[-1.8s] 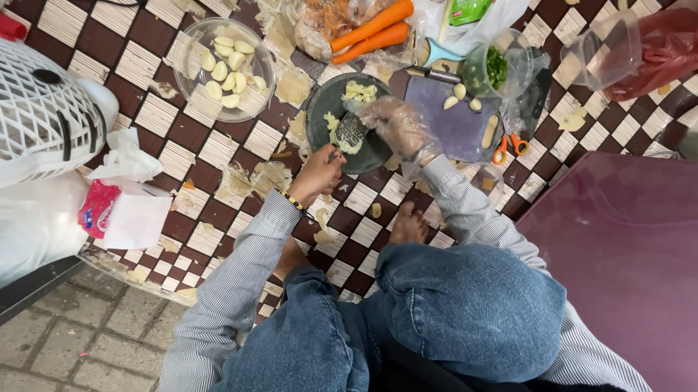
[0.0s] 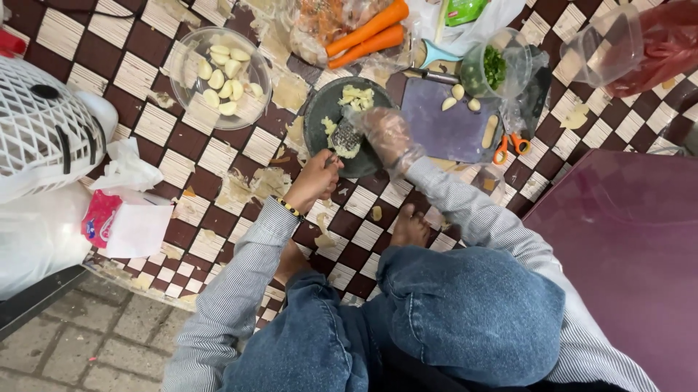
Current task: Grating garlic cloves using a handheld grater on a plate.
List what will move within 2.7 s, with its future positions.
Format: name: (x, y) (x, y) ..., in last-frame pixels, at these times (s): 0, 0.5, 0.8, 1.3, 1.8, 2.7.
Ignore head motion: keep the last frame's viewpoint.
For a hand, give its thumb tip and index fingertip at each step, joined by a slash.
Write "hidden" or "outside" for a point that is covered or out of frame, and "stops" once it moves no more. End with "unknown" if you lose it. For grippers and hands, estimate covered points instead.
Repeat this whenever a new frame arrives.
metal handheld grater: (347, 137) (347, 135) (345, 135) (343, 135) (350, 131) (333, 116)
left hand: (334, 162)/(343, 165) (335, 162)/(343, 164) (334, 161)/(342, 163) (334, 161)/(342, 163) (333, 163)/(341, 166) (318, 153)/(324, 152)
right hand: (347, 116)/(370, 132) (347, 112)/(361, 126) (347, 116)/(364, 134) (348, 115)/(362, 136) (373, 102)/(372, 98) (449, 110)/(453, 97)

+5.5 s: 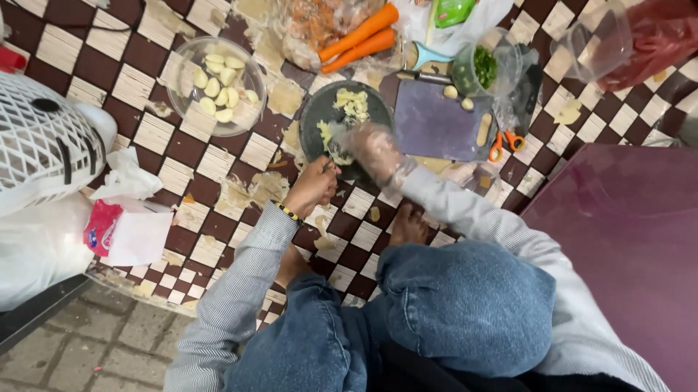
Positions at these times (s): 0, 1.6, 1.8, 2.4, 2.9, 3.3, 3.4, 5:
right hand: (354, 134)/(357, 131) (366, 122)/(374, 116) (357, 132)/(375, 123) (348, 125)/(365, 134) (356, 129)/(356, 117) (365, 129)/(355, 122) (365, 130)/(355, 123) (365, 132)/(343, 124)

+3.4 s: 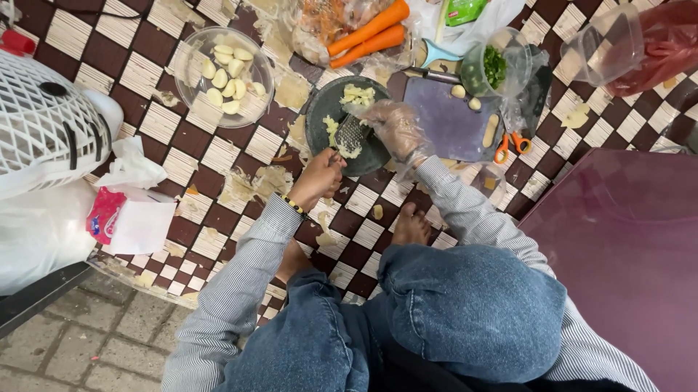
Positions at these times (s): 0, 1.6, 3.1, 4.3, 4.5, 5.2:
metal handheld grater: (351, 134) (347, 133) (347, 137) (342, 119) (336, 122) (356, 149)
peeled garlic clove: (474, 103) (474, 103) (474, 103) hidden hidden (421, 121)
left hand: (338, 163)/(346, 165) (338, 157)/(345, 160) (337, 159)/(345, 161) (317, 171)/(319, 154) (316, 161)/(320, 156) (338, 176)/(340, 180)
right hand: (371, 121)/(360, 114) (370, 124)/(348, 116) (362, 136)/(352, 129) (471, 115)/(472, 101) (468, 115)/(473, 98) (414, 122)/(420, 117)

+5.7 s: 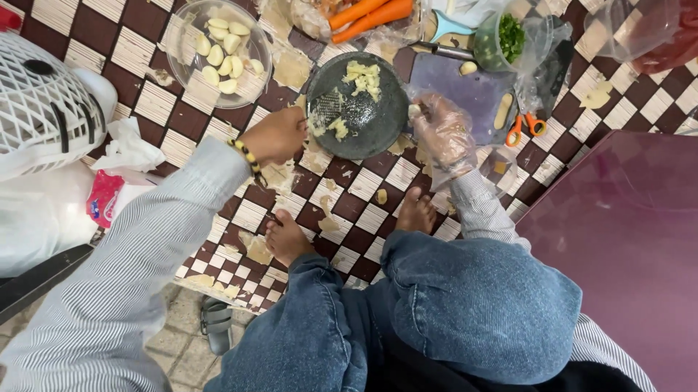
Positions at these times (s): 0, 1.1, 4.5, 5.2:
metal handheld grater: (326, 112) (352, 123) stops
peeled garlic clove: (414, 110) (365, 112) hidden hidden
left hand: (303, 131)/(303, 138) (339, 148)/(349, 154) stops
right hand: (408, 111)/(413, 105) (361, 116)/(363, 103) (373, 108)/(368, 91) (365, 109)/(352, 102)

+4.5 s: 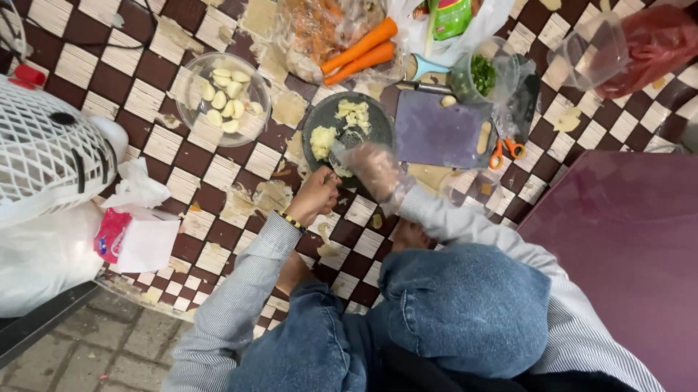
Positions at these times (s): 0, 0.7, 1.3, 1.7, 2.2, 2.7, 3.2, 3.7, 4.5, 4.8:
right hand: (365, 139)/(360, 124) (359, 141)/(346, 135) (356, 151)/(352, 148) (353, 155)/(349, 152) (360, 138)/(360, 135) (355, 152)/(353, 139) (342, 149)/(350, 149) (349, 140)/(353, 147) (344, 149)/(346, 150) (359, 133)/(344, 125)

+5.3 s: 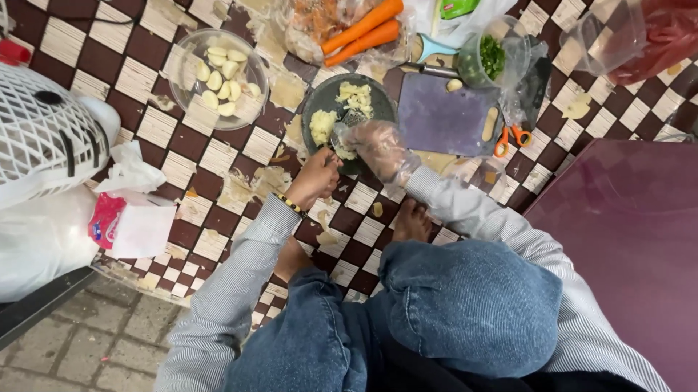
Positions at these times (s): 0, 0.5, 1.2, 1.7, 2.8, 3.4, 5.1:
metal handheld grater: (346, 135) (345, 139) (345, 140) (349, 134) (305, 153) (305, 153) (340, 144)
peeled garlic clove: (455, 85) (455, 85) (455, 85) (455, 85) hidden (370, 112) hidden
left hand: (335, 162)/(344, 167) (333, 164)/(343, 168) (333, 164)/(342, 168) (331, 166)/(338, 171) (448, 319)/(445, 369) (326, 190)/(334, 190) (324, 173)/(325, 178)
right hand: (362, 123)/(375, 128) (350, 139)/(349, 134) (354, 129)/(352, 130) (360, 102)/(357, 99) (441, 95)/(439, 86) (368, 104)/(375, 96) (352, 123)/(366, 106)

